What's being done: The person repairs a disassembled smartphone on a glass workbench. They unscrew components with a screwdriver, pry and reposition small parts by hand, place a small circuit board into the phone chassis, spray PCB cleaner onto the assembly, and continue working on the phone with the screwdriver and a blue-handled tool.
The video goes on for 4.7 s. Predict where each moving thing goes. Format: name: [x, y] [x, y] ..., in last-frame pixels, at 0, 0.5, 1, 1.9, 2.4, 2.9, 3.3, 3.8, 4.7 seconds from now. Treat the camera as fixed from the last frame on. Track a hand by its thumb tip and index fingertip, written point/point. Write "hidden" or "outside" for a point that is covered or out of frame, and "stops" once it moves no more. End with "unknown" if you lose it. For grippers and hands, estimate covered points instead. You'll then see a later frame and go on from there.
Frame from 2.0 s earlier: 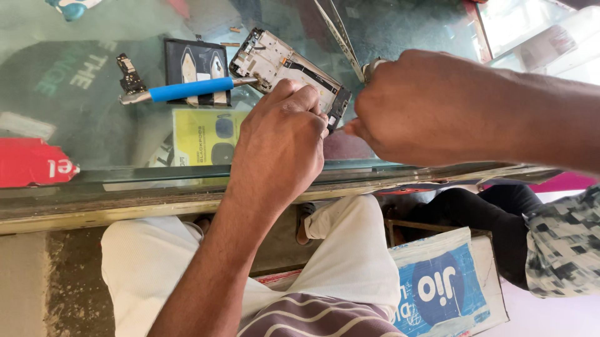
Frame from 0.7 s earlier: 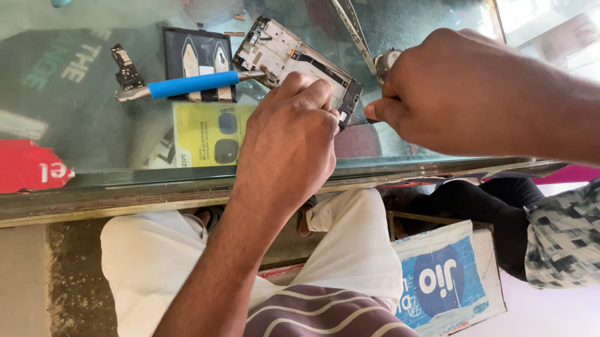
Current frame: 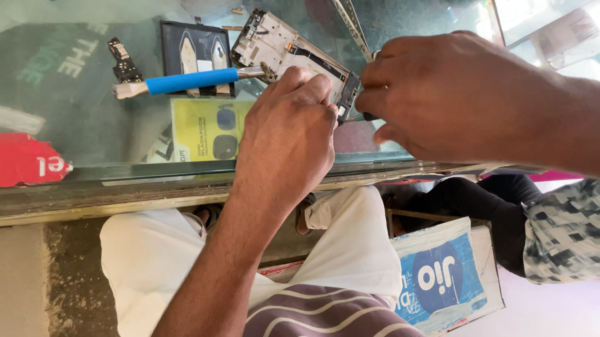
black and teal precision screwdriver: [369, 116] [363, 113] [351, 121] [364, 116] [361, 116] [358, 117] [439, 136] [454, 84] [441, 119]
opened smartphone chassis: [295, 61] [291, 54] [294, 59] [294, 59] [295, 57] [299, 58] [314, 62] [351, 64] [382, 99]
black plastic speaker module: [348, 95] [348, 95] [348, 95] [348, 95] [348, 95] [348, 95] [348, 95] [348, 95] [366, 130]
blue-handled double-ended brush: [191, 81] [191, 81] [191, 81] [191, 81] [191, 81] [191, 81] [191, 81] [191, 81] [236, 72]
left hand: [317, 122]/[321, 125] [315, 113]/[319, 113] [325, 116]/[323, 120] [325, 119]/[324, 119] [324, 115]/[324, 117] [334, 109]/[326, 118] [346, 120]/[345, 118] [380, 128]/[373, 98] [396, 154]/[401, 134]
right hand: [375, 134]/[387, 104] [414, 123]/[420, 118] [406, 131]/[411, 118] [376, 112]/[436, 103] [383, 110]/[368, 103] [382, 129]/[427, 113] [428, 150]/[442, 131] [455, 94]/[439, 105] [408, 150]/[423, 121]

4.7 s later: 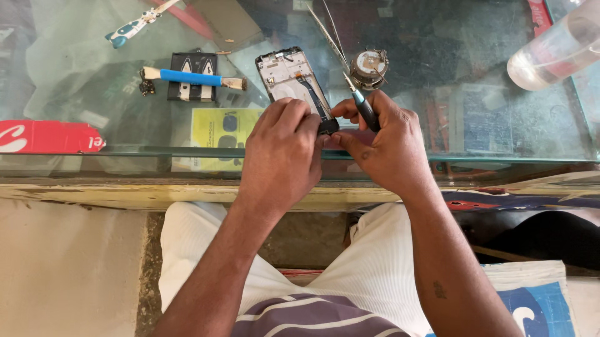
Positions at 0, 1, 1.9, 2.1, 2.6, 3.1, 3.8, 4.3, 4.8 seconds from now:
black and teal precision screwdriver: [365, 109] [366, 111] [359, 120] [362, 120] [361, 114] [354, 118] stops
blue-handled double-ended brush: [190, 78] [208, 26] stops
left hand: [317, 140]/[315, 121] [318, 135]/[318, 116] [320, 139]/[318, 112] [315, 138]/[316, 115] [309, 143]/[317, 117] [306, 143]/[312, 118] [309, 142]/[315, 120] [311, 149]/[319, 116] [302, 144]/[299, 123]
right hand: [337, 139]/[344, 110] [346, 129]/[355, 120] [346, 124]/[339, 105] [350, 127]/[340, 107] [336, 134]/[344, 111] [338, 120]/[336, 110] [342, 127]/[340, 112] [343, 127]/[341, 113] [337, 124]/[336, 115]

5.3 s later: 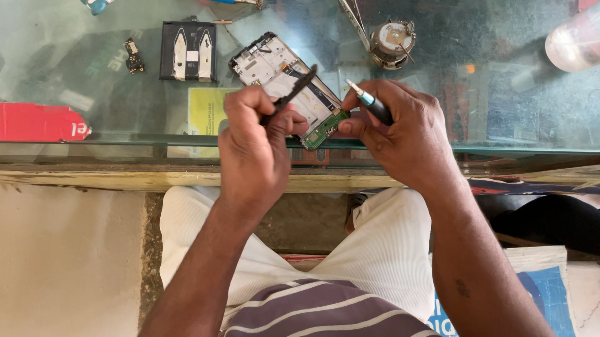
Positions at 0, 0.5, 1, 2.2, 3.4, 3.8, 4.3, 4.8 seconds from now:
black and teal precision screwdriver: [377, 108] [379, 107] [395, 111] [444, 108] [398, 74] [390, 75] stops
opened smartphone chassis: [286, 88] [297, 83] [297, 85] [297, 83] [297, 83] [297, 83] [301, 77] [300, 78]
black plastic speaker module: [293, 92] [312, 90] [299, 109] [356, 133] [215, 103] stops
small green circuit board with flex cable: [325, 129] [325, 129] [325, 129] [325, 129] [325, 129] [325, 129] [338, 116] [339, 116]
left hand: [294, 120]/[291, 112] [301, 98]/[300, 85] [278, 144]/[274, 131] [323, 155]/[335, 145] [223, 138]/[219, 131] [321, 150]/[311, 131] [329, 130]/[324, 128] [322, 130]/[320, 119]
right hand: [342, 123]/[355, 101] [341, 124]/[356, 103] [349, 125]/[363, 107] [374, 121]/[415, 132] [399, 88]/[386, 72] [391, 94]/[392, 55] stops

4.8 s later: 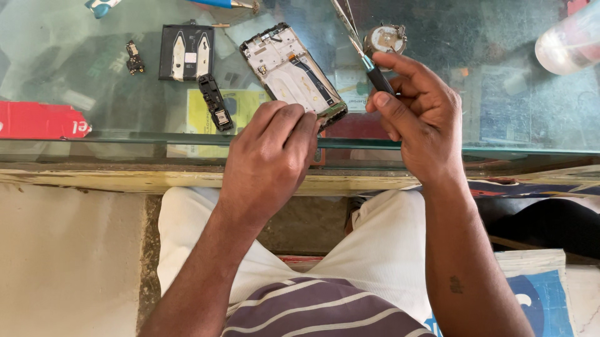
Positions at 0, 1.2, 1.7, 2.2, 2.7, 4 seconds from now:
black and teal precision screwdriver: [378, 79] [365, 70] [359, 65] [368, 52] [398, 26] [358, 55]
opened smartphone chassis: [292, 79] [308, 70] [305, 71] [316, 77] [327, 81] [317, 79]
small green circuit board with flex cable: [329, 114] [326, 96] [331, 94] [346, 75] [367, 47] [315, 76]
left hand: [312, 127]/[310, 117] [314, 121]/[310, 89] [326, 119]/[314, 104] [328, 130]/[322, 97] [318, 131]/[324, 112] [324, 127]/[319, 99]
right hand: [379, 95]/[379, 58] [349, 96]/[355, 88] [350, 92]/[354, 90] [362, 78]/[364, 76] [386, 51]/[390, 50] [337, 82]/[341, 68]

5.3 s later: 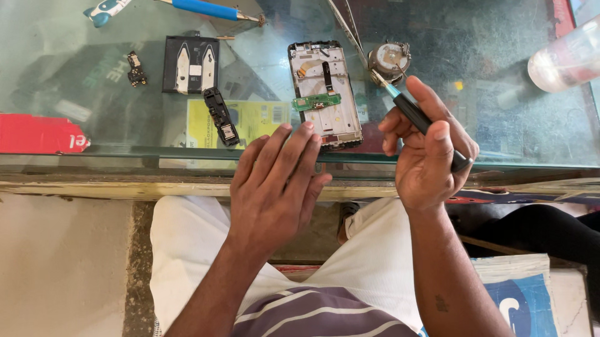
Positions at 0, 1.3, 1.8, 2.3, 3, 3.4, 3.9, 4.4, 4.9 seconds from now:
black and teal precision screwdriver: [414, 114] [349, 104] stops
clear spray bottle: [568, 60] [568, 60] [568, 60] [563, 124] [362, 241] [352, 236] [346, 231] stops
left hand: [324, 173]/[313, 141] [303, 172]/[296, 142] [309, 166]/[298, 136] [309, 167]/[297, 137] [308, 166]/[296, 138] [307, 167]/[296, 136] [303, 163]/[285, 159] stops
right hand: [447, 124]/[415, 88] [376, 143]/[391, 110] [528, 51]/outside [557, 96]/outside [342, 233]/[398, 132] [321, 216]/[351, 141] [318, 210]/[352, 132] [321, 208]/[350, 136] [317, 205]/[354, 127]

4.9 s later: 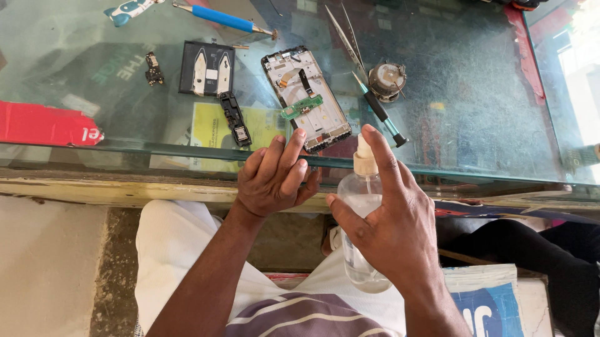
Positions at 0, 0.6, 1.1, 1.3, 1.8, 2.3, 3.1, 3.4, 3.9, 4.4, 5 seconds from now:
clear spray bottle: [366, 220] [371, 219] [364, 219] [376, 221] [385, 211] [359, 228] [388, 210] [389, 204] [375, 214] [382, 214] [382, 222]
right hand: [332, 201]/[371, 131] [335, 196]/[370, 125] [329, 200]/[353, 126] [339, 196]/[367, 122] [343, 192]/[371, 109] [316, 213]/[324, 126] [344, 194]/[368, 112] [346, 188]/[377, 103] [334, 206]/[354, 119] [341, 202]/[361, 121] [346, 209]/[367, 131]

